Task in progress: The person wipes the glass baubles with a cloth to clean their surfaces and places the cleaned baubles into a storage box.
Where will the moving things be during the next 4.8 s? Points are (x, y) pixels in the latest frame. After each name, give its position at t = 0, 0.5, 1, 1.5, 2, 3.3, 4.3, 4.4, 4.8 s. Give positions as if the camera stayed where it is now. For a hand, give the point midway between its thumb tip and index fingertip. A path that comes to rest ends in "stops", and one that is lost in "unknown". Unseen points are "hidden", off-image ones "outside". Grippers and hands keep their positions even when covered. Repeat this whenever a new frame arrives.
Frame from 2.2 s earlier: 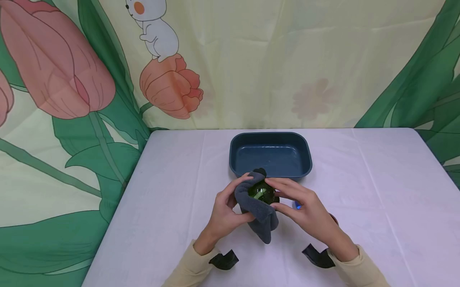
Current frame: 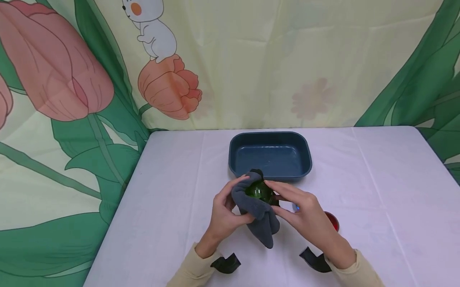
dark grey cloth: (257, 213) (257, 213) (256, 213) (254, 213) (254, 212) (253, 212) (241, 208) stops
green glass bauble: (259, 193) (255, 192) (257, 193) (255, 192) (255, 192) (257, 191) (258, 169) (257, 168) (254, 164)
left hand: (254, 195) (253, 195) (252, 196) (251, 196) (250, 195) (248, 194) (238, 199) (237, 199) (235, 202)
right hand: (270, 199) (266, 205) (268, 199) (266, 202) (266, 198) (267, 195) (263, 171) (261, 170) (256, 165)

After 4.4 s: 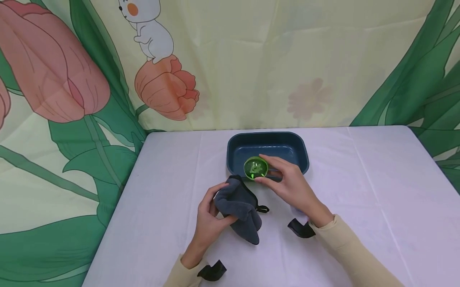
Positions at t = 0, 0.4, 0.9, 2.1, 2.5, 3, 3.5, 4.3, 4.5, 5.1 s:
green glass bauble: (256, 168) (252, 164) (250, 165) (250, 167) (243, 169) stops
right hand: (260, 170) (254, 165) (251, 163) (251, 165) (258, 162) (269, 168) (285, 180) (297, 196) (297, 198) (299, 204)

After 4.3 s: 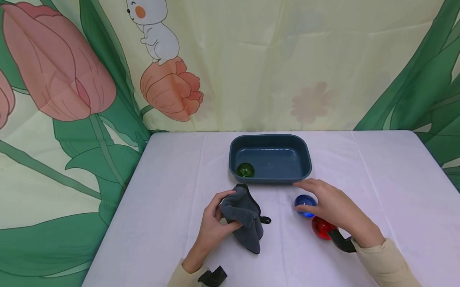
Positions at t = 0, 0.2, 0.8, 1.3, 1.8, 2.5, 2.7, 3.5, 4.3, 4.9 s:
dark grey cloth: (244, 216) (244, 216) (244, 216) (244, 216) (243, 216) (247, 214) (248, 213) (253, 212) (257, 213) (257, 211)
blue glass bauble: (305, 206) (305, 206) (306, 205) (306, 205) (306, 199) (298, 196) (293, 197) (272, 200) (267, 197) (259, 194)
left hand: (242, 207) (242, 207) (242, 207) (242, 207) (242, 206) (245, 204) (246, 204) (252, 202) (260, 201) (253, 196)
right hand: (298, 199) (299, 201) (300, 207) (301, 207) (299, 200) (290, 198) (285, 199) (266, 200) (259, 195) (264, 196)

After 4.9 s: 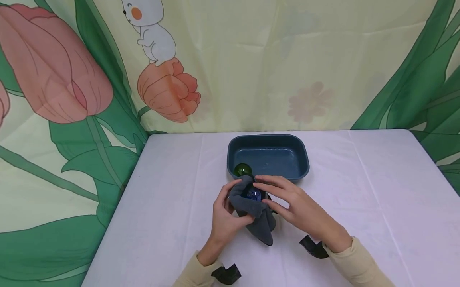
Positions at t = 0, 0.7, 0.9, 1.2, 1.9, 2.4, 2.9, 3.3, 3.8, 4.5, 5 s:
right hand: (262, 197) (265, 205) (265, 204) (265, 200) (265, 203) (265, 203) (266, 200) (266, 204) (268, 198) (269, 203) (267, 199)

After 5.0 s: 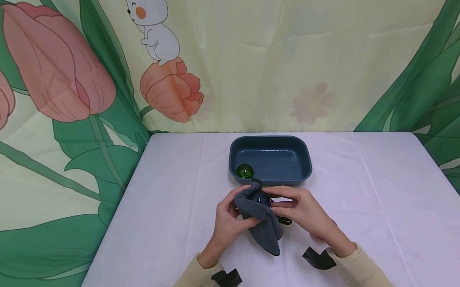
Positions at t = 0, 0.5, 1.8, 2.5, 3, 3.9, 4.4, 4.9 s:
right hand: (270, 201) (269, 206) (270, 208) (272, 205) (270, 208) (274, 212) (272, 206) (275, 205)

